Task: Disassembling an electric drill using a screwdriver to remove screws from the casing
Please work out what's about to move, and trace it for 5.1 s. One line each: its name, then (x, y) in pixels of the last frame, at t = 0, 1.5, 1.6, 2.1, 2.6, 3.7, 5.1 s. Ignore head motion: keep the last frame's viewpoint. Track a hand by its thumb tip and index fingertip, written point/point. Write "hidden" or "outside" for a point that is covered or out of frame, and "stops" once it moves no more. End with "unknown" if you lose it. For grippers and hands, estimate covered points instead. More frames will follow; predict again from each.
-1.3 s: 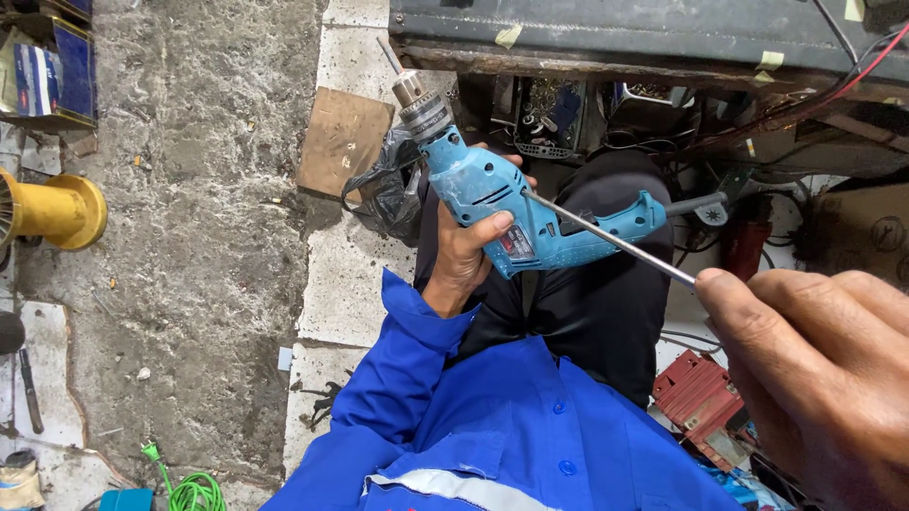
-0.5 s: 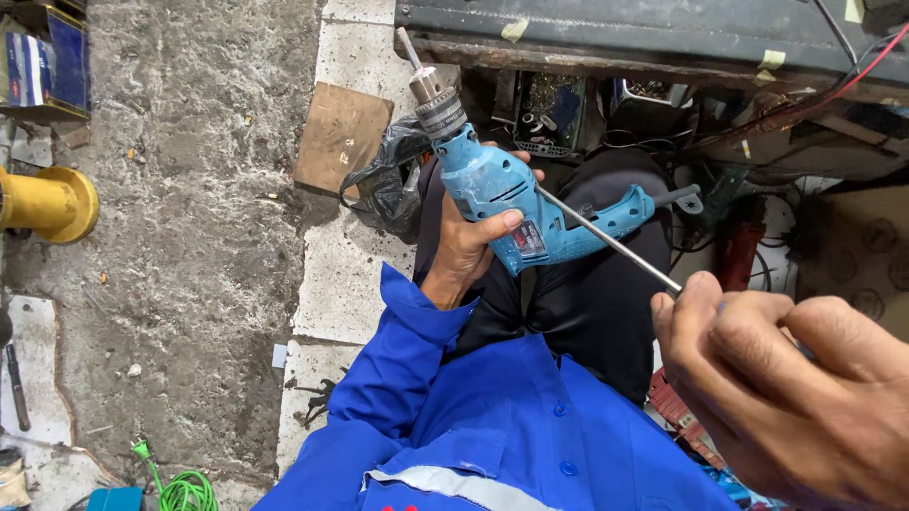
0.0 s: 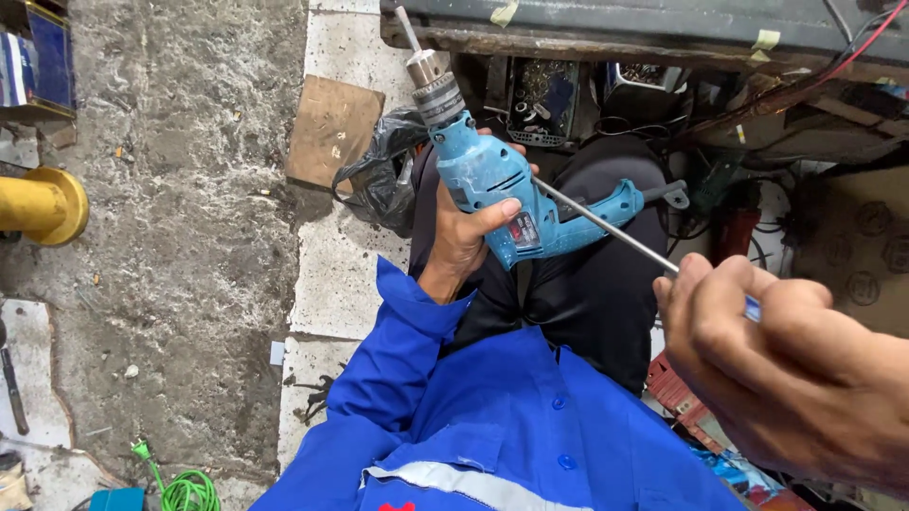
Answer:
long screwdriver with blue handle: (662, 261) (653, 232) (650, 230) (670, 232) (603, 87) (468, 67) (439, 62)
right hand: (712, 299)/(665, 269) (684, 270)/(671, 216) (669, 268)/(681, 221) (693, 266)/(687, 242) (594, 162)/(586, 160) (475, 125)/(491, 131) (496, 134)/(477, 129)

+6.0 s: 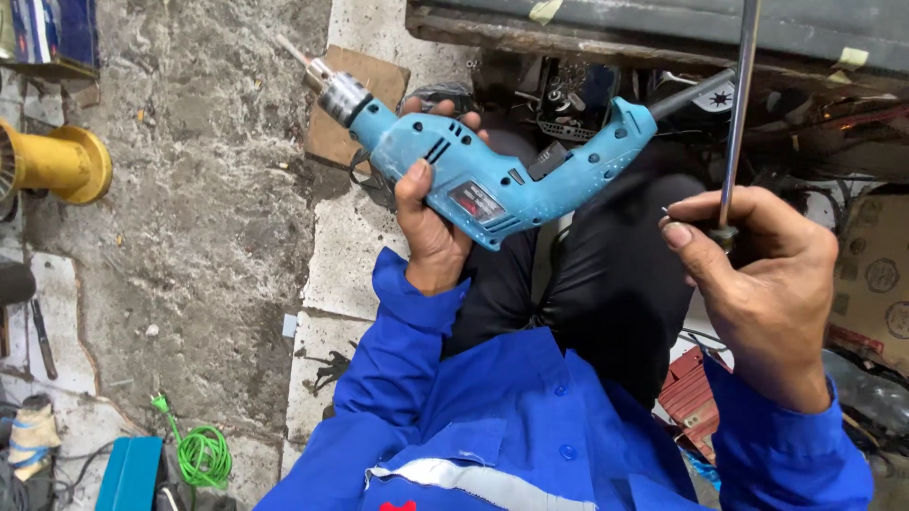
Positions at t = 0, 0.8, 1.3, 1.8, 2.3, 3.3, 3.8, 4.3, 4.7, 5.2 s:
long screwdriver with blue handle: (736, 135) (645, 155) (521, 183) (523, 177) (528, 177) (598, 165) (722, 313) (700, 317) (702, 317) (708, 321)
small dark screw: (665, 212) (604, 224) hidden hidden hidden hidden hidden hidden hidden hidden
left hand: (426, 167)/(413, 108) (427, 168)/(418, 107) (436, 164)/(421, 108) (437, 171)/(418, 108) (440, 165)/(423, 105) (443, 162)/(423, 108) (444, 162)/(422, 109) (445, 161)/(422, 110) (449, 163)/(422, 108) (455, 164)/(422, 108)
right hand: (668, 222)/(678, 214) (609, 233)/(613, 223) (544, 229)/(545, 221) (548, 227)/(553, 223) (556, 228)/(557, 224) (604, 264)/(601, 227) (790, 391)/(797, 348) (748, 371)/(757, 342) (751, 378)/(758, 342) (779, 397)/(752, 348)

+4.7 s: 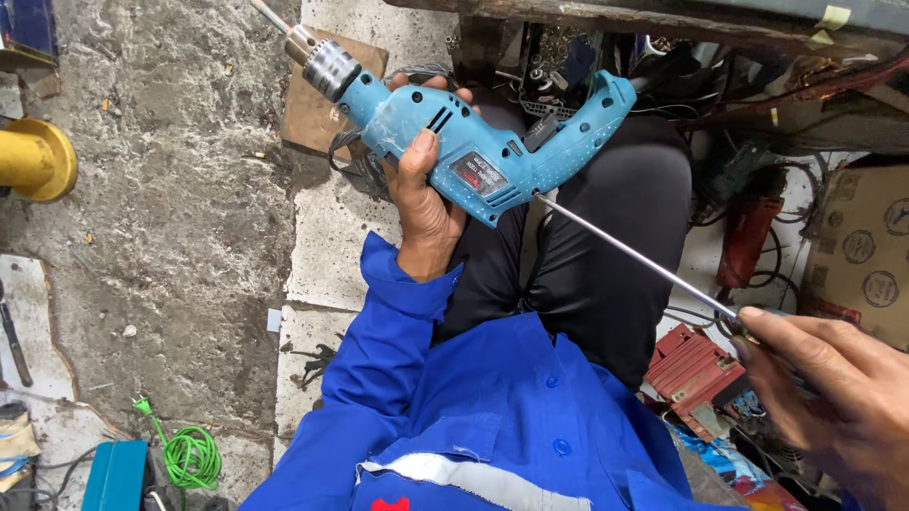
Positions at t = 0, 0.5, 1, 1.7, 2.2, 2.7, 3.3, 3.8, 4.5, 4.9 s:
long screwdriver with blue handle: (690, 288) (697, 291) (695, 282) (701, 266) (689, 255) (686, 263) (700, 277) (691, 270) (711, 226) (710, 220)
right hand: (740, 346)/(747, 310) (769, 363)/(741, 315) (777, 351)/(741, 306) (764, 327)/(721, 271) (715, 311)/(732, 265) (700, 348)/(743, 276) (720, 341)/(779, 317) (747, 338)/(749, 315) (747, 307)/(841, 201) (732, 291)/(840, 199)

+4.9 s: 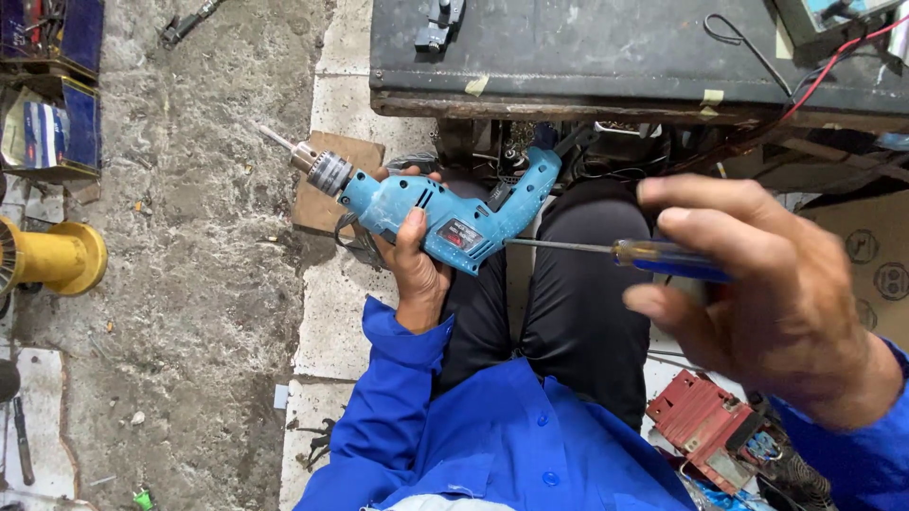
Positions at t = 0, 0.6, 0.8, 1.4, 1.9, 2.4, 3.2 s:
blue electric drill: (447, 214) (447, 213) (449, 214) (447, 214) (447, 215) (449, 215) (405, 216)
long screwdriver with blue handle: (608, 250) (615, 251) (615, 258) (610, 256) (611, 262) (622, 257) (675, 55)
left hand: (420, 212)/(384, 175) (421, 212)/(386, 172) (419, 212)/(385, 173) (420, 214)/(385, 174) (419, 214)/(383, 173) (422, 212)/(386, 173) (372, 263)/(394, 160)
right hand: (637, 301)/(681, 226) (661, 276)/(667, 243) (628, 291)/(682, 230) (687, 296)/(679, 251) (690, 294)/(676, 272) (664, 285)/(697, 239) (692, 80)/(696, 81)

